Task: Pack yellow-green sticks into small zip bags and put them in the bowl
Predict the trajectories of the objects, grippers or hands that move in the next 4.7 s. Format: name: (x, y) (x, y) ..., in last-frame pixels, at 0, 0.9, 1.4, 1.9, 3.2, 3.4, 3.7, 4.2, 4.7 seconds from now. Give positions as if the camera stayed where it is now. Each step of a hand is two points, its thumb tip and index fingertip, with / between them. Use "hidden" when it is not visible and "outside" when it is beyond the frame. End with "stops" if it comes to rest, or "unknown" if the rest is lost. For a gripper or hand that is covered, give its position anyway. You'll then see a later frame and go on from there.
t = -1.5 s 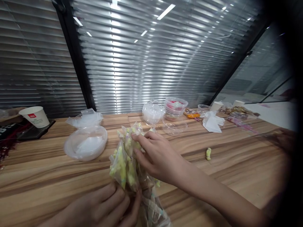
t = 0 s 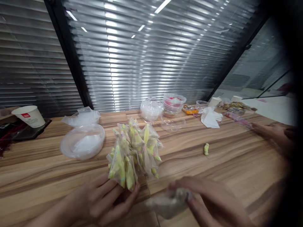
clear bowl heaped with bagged sticks: (134, 156) (133, 158) (133, 157) (133, 156) (136, 151) (137, 150) stops
left hand: (126, 191)/(138, 187) (127, 186)/(140, 185) (126, 186)/(138, 180) (125, 186)/(138, 183) (106, 177)/(104, 159) (116, 174)/(112, 145) (116, 190)/(114, 157) (110, 154)/(110, 145) (112, 152)/(114, 148)

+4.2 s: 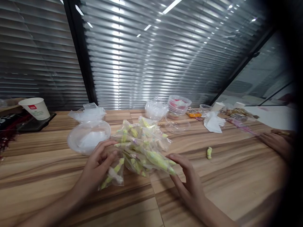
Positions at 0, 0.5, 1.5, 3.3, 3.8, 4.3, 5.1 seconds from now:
zip bag with yellow-green stick: (113, 174) (113, 174) (113, 174) hidden hidden hidden (134, 132)
right hand: (173, 170)/(171, 158) (171, 167)/(165, 161) (166, 168)/(161, 156) unknown

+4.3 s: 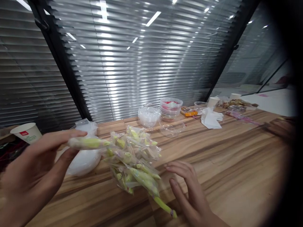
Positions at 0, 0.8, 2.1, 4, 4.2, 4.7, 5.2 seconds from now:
clear bowl heaped with bagged sticks: (135, 159) (134, 161) (134, 160) (131, 160) (131, 160) (129, 151) (129, 151)
right hand: (172, 183)/(167, 170) (163, 189)/(155, 168) (163, 188)/(156, 167) (160, 182)/(155, 165) (158, 186)/(154, 168) (157, 184)/(149, 171) (158, 182)/(152, 162)

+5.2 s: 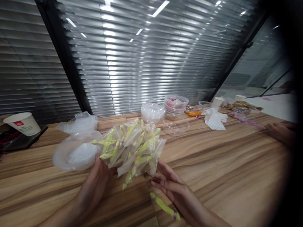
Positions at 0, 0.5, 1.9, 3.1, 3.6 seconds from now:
left hand: (100, 153)/(114, 145) (106, 152)/(113, 146) (106, 147)/(105, 145) (103, 145)/(104, 140) (106, 134)/(107, 130)
right hand: (162, 182)/(155, 160) (158, 190)/(152, 163) (158, 191)/(152, 164) (158, 191)/(151, 165) (159, 190)/(152, 163)

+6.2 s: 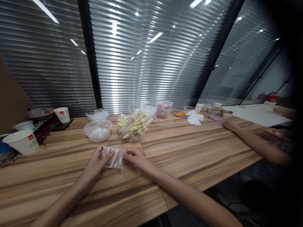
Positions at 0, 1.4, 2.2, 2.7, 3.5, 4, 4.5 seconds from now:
yellow-green stick: hidden (123, 156) (115, 165) (129, 161) (124, 159) (126, 155) (120, 164)
small clear zip bag: (114, 158) (116, 163) (114, 165) (114, 161) (115, 164) (119, 174) (117, 170)
left hand: (114, 150)/(111, 151) (119, 173)/(119, 157) (118, 169)/(116, 158) (118, 167)/(114, 153) (120, 171)/(115, 157) (122, 171)/(121, 154) (121, 169)/(120, 153)
right hand: (123, 154)/(124, 158) (126, 155)/(128, 147) (121, 159)/(120, 162) (128, 151)/(128, 149) (123, 161)/(124, 157) (130, 150)/(132, 146) (125, 155)/(122, 156)

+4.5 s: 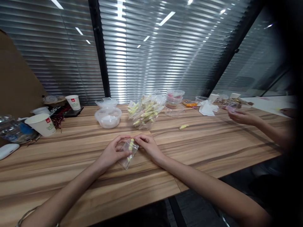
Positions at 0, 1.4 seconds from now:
yellow-green stick: (131, 148) (129, 157)
yellow-green stick: (184, 127) (152, 126)
left hand: (133, 152)/(131, 138) (133, 153)/(128, 147)
right hand: (136, 139)/(132, 141) (149, 135)/(149, 133)

